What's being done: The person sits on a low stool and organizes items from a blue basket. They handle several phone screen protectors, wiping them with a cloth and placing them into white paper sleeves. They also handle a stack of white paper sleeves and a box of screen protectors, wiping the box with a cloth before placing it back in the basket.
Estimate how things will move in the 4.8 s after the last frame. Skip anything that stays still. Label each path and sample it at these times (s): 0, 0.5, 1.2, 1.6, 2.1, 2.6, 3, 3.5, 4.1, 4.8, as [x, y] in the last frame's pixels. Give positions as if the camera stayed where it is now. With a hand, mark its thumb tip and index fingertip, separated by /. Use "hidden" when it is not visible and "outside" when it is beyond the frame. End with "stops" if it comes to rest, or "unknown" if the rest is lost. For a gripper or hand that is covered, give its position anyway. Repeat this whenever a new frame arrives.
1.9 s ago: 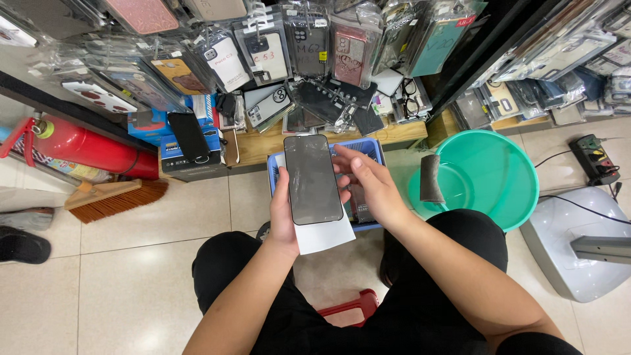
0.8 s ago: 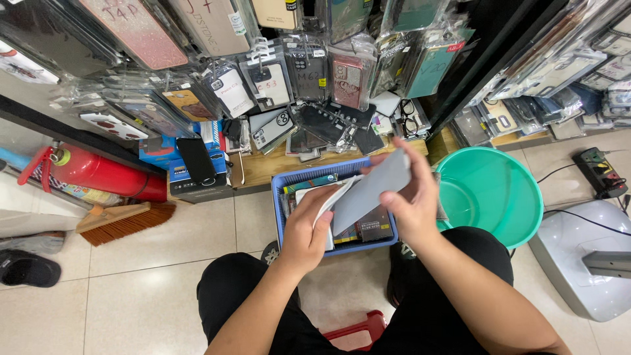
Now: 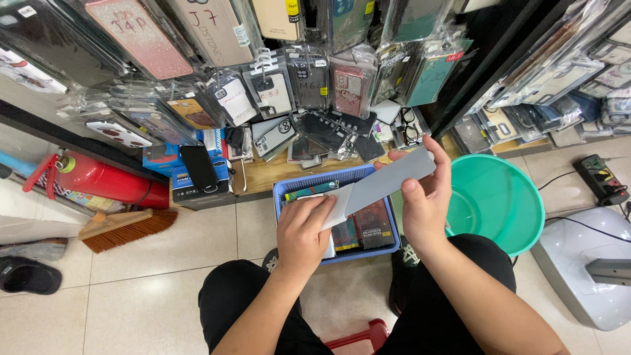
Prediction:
glass screen protector: [383, 184] [337, 205] hidden hidden hidden hidden hidden hidden hidden hidden
white paper sleeve: [335, 208] [328, 218] [304, 216] [306, 209] [340, 208] [325, 229] [314, 214] [326, 229] [318, 219] [313, 213]
stack of white and blue paper sleeves: [328, 248] [328, 248] [328, 248] [328, 248] [328, 248] [328, 248] [328, 248] [328, 248] [308, 230] [297, 252]
left hand: [328, 210]/[335, 198] [330, 211]/[332, 211] [295, 188]/[297, 200] [266, 184]/[283, 193] [331, 204]/[321, 217] [320, 196]/[321, 202] [293, 175]/[302, 192] [294, 200]/[293, 203] [323, 233]/[307, 223] [314, 230]/[299, 213]
right hand: [408, 180]/[428, 138] [336, 218]/[336, 189] [315, 256]/[313, 265] [310, 247]/[308, 260] [348, 177]/[344, 187] [331, 195]/[328, 196] [322, 207]/[318, 206] [330, 223]/[332, 222] [324, 231]/[333, 223] [320, 221]/[324, 217]

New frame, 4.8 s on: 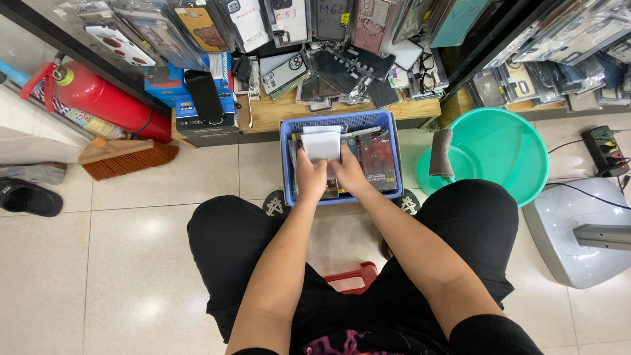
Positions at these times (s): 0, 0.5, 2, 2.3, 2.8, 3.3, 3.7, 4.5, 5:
white paper sleeve: [321, 148] [321, 159] [336, 147] [343, 144] [346, 140] [348, 140] [351, 140] [356, 137] [360, 136]
stack of white and blue paper sleeves: [321, 143] [321, 156] [301, 145] [301, 139] [301, 138] [302, 139] [304, 140] [306, 135] [308, 134]
left hand: [321, 163]/[307, 147] [322, 169]/[305, 154] [327, 153]/[320, 134] [322, 152]/[318, 132] [308, 143]/[315, 126] [305, 134]/[312, 124] [299, 135]/[311, 126] [293, 127]/[300, 117] [291, 129]/[298, 117]
right hand: [328, 155]/[331, 154] [325, 169]/[330, 162] [333, 169]/[325, 190] [336, 166]/[324, 188] [337, 160]/[322, 185] [339, 163]/[324, 186] [341, 163]/[327, 187] [344, 160]/[329, 183] [351, 154]/[335, 174]

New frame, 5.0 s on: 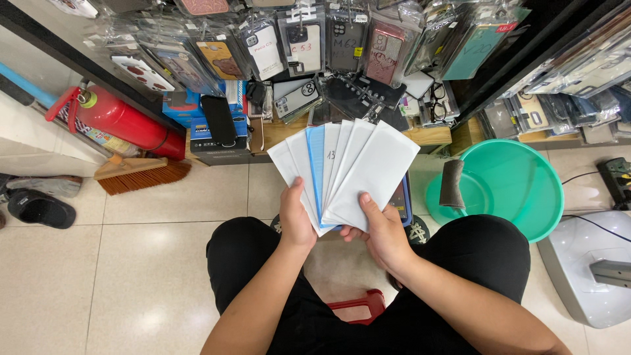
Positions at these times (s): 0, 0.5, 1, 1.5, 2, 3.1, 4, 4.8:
white paper sleeve: [374, 177] [390, 170] [331, 190] [339, 190] [334, 150] [410, 119] [448, 127] [404, 155]
stack of white and blue paper sleeves: [322, 174] [329, 167] [327, 183] [336, 184] [338, 146] [412, 115] [444, 122] [403, 151]
red and black screen protector box: hidden hidden hidden [344, 213] [344, 213] [358, 146] [359, 156] [342, 159]
left hand: [306, 170]/[313, 155] [284, 172]/[298, 148] [328, 181]/[319, 171] [341, 197]/[339, 182] [371, 163]/[335, 140] [356, 170]/[349, 144] [344, 172]/[349, 151] [345, 173]/[339, 151]
right hand: [364, 193]/[347, 212] [363, 195]/[352, 213] [347, 211]/[355, 200] [340, 214]/[346, 218] [358, 166]/[355, 165] [395, 132]/[395, 128] [405, 144]/[397, 127] [366, 165]/[369, 152]

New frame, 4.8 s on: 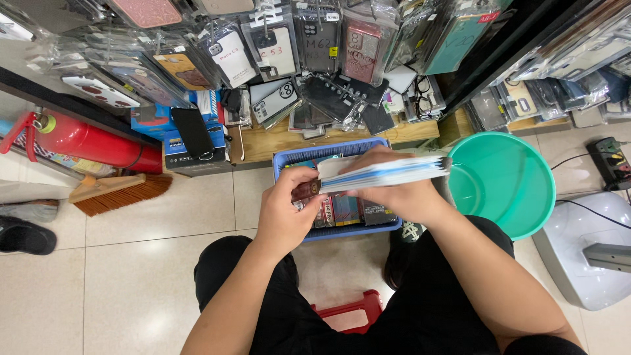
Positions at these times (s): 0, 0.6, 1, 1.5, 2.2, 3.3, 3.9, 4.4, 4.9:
stack of white and blue paper sleeves: [383, 173] [341, 180] [340, 182] [334, 182] [324, 172] hidden hidden hidden hidden
red and black screen protector box: [317, 183] [339, 183] [339, 187] [340, 188] [327, 209] [336, 237] [340, 238] [326, 201] [355, 157]
left hand: [324, 194]/[315, 173] [329, 195]/[306, 161] [330, 197]/[310, 166] [329, 194]/[311, 164] [313, 189]/[291, 172] [316, 193]/[323, 184] [314, 201]/[331, 201] [323, 172]/[314, 159] [311, 164]/[296, 136]
right hand: [344, 191]/[347, 175] [351, 188]/[354, 167] [350, 184]/[345, 171] [345, 187]/[341, 176] [348, 188]/[367, 153] [356, 192]/[355, 175] [361, 200]/[353, 199] [343, 175]/[341, 152] [379, 135]/[382, 112]

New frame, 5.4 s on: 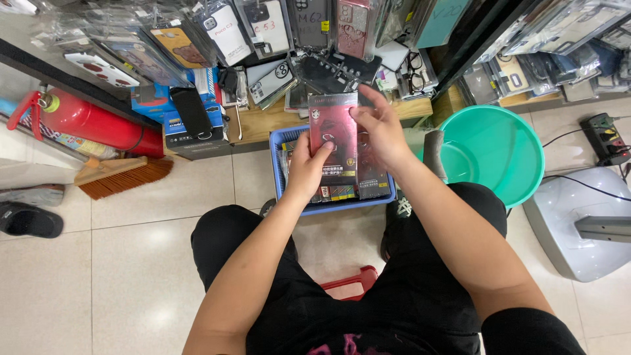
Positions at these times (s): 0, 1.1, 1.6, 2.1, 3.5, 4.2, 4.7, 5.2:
red and black screen protector box: [333, 138] [376, 161] [367, 163] stops
red and black screen protector box with labeled spine: hidden [296, 173] [332, 156] [314, 132] [334, 169] [317, 163] [338, 143] [338, 169]
gray cloth: [434, 156] [434, 156] [434, 155] [440, 155] [327, 96] [312, 128] [376, 113] [369, 142]
left hand: [333, 143]/[326, 133] [300, 178]/[282, 173] [329, 155]/[326, 147] [293, 135]/[308, 128] [319, 147]/[338, 128] [289, 138]/[318, 129] [330, 179]/[329, 133] [335, 196]/[347, 152]
right hand: [354, 110]/[360, 90] [386, 147]/[386, 161] [441, 127]/[453, 131] [443, 142]/[453, 139] [330, 137]/[324, 93] [312, 177]/[303, 136] [421, 168]/[368, 117] [415, 203]/[356, 166]

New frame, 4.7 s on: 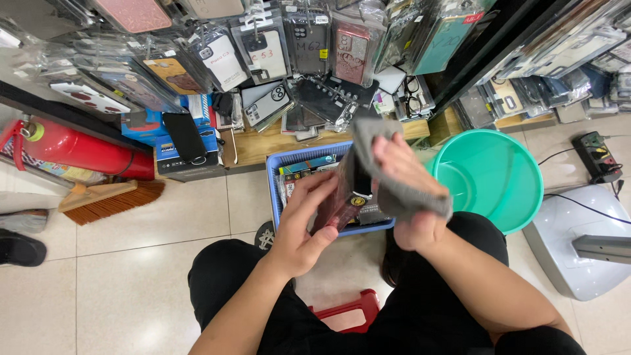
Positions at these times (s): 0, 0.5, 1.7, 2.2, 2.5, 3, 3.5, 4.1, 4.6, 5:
red and black screen protector box with labeled spine: [347, 192] [347, 221] [323, 232] [302, 197] [328, 232] [289, 193] [332, 228] [280, 190] [296, 187] [314, 226]
gray cloth: [392, 173] [380, 203] [321, 179] [299, 254] [335, 172] [298, 243] [329, 170] [304, 250] [314, 224] [326, 212]
left hand: [338, 230]/[336, 178] [345, 252]/[355, 199] [297, 196]/[301, 169] [280, 182]/[283, 163] [316, 209]/[315, 174] [250, 182]/[307, 161] [339, 215]/[347, 209] [248, 171]/[261, 156] [275, 185]/[287, 173] [309, 198]/[312, 180]
right hand: [439, 227]/[378, 166] [437, 270]/[368, 220] [330, 218]/[313, 180] [313, 304]/[279, 279] [339, 220]/[323, 181] [314, 303]/[276, 259] [337, 183]/[326, 147] [325, 291]/[295, 264] [337, 304]/[301, 249] [351, 262]/[317, 222]

